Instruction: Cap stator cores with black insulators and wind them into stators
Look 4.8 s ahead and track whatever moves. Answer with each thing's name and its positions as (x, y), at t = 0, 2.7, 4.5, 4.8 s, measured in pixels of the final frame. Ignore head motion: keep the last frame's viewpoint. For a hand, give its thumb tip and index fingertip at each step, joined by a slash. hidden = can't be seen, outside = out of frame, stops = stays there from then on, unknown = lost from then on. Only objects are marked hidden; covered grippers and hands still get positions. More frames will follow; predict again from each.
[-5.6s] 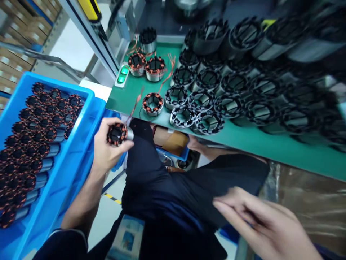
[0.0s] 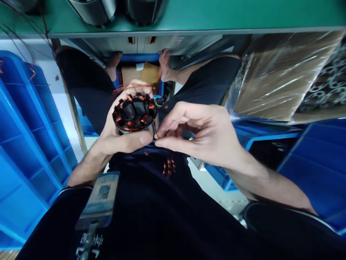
copper-wound stator: (135, 116) (149, 153) (167, 145) (150, 141)
left hand: (150, 145)/(148, 98) (178, 171)/(167, 143) (160, 144)/(182, 147) (156, 149)/(153, 128)
right hand: (154, 146)/(162, 134) (172, 145)/(174, 151) (180, 157)/(195, 153) unknown

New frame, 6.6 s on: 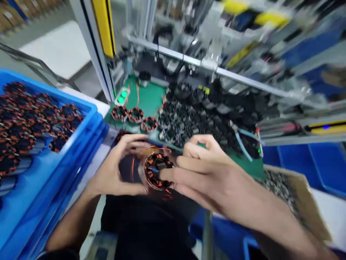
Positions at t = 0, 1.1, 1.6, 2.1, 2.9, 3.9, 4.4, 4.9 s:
copper-wound stator: (158, 170) (183, 180) (180, 179) (188, 184) (183, 183) (184, 204) (187, 190) (187, 196)
left hand: (147, 186)/(146, 138) (194, 204)/(190, 167) (189, 173)/(183, 172) (204, 210)/(187, 176) (187, 187)/(184, 184) (193, 222)/(196, 196) (201, 211)/(190, 182) (197, 220)/(193, 187)
right hand: (170, 171)/(162, 175) (202, 206)/(195, 197) (172, 220)/(163, 216) (192, 196)/(195, 193) (191, 210)/(197, 206) (200, 202)/(202, 199) (189, 208)/(189, 202) unknown

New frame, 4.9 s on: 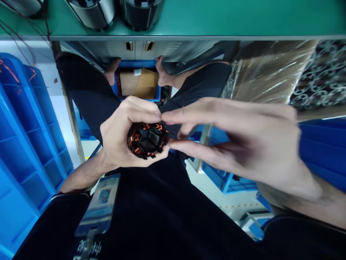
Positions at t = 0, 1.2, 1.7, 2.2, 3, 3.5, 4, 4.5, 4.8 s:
copper-wound stator: (148, 139) (150, 142) (163, 141) (173, 130) (123, 128) (129, 132) (138, 126) (152, 131) (141, 112)
left hand: (175, 160)/(164, 116) (178, 163)/(179, 131) (172, 143)/(161, 129) (175, 137)/(192, 139) (118, 110)/(136, 127) (137, 125)/(140, 115) (164, 135)/(151, 105) (173, 142)/(165, 115) (148, 126)/(141, 115)

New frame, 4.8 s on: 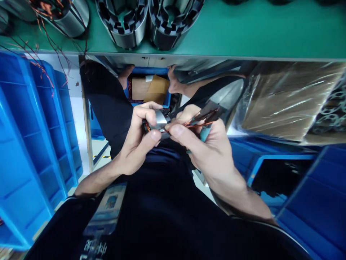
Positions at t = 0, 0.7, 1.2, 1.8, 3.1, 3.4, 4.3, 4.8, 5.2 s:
copper-wound stator: (156, 121) (135, 111) (136, 117) (135, 97) (143, 118) (143, 122) (130, 113) (132, 114) (135, 114)
light-blue-handled wire cutters: (208, 121) (169, 135) (166, 133) (146, 101) (172, 128) (171, 133) (158, 120) stops
left hand: (162, 136)/(154, 124) (141, 128)/(135, 102) (143, 131)/(141, 108) (139, 95)/(135, 91) (144, 130)/(151, 106) (146, 137)/(150, 106) (129, 121)/(130, 101) (134, 115)/(128, 106) (124, 104)/(124, 106)
right hand: (163, 123)/(172, 129) (168, 144)/(151, 126) (168, 142)/(150, 130) (143, 100)/(146, 109) (173, 136)/(154, 114) (171, 137)/(150, 119) (163, 125)/(140, 105) (160, 122)/(144, 110) (162, 120)/(143, 99)

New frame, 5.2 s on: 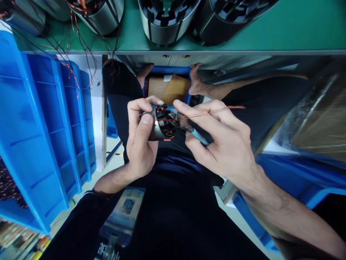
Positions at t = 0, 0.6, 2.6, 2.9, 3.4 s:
light-blue-handled wire cutters: (192, 131) (192, 132) (164, 124) (163, 126) (170, 136)
left hand: (151, 111)/(150, 112) (151, 110)/(151, 114) (17, 131)/(20, 123) outside (49, 19)/outside
right hand: (188, 130)/(171, 104) (187, 130)/(172, 104) (158, 131)/(156, 122) (157, 132)/(156, 123) (162, 142)/(159, 130)

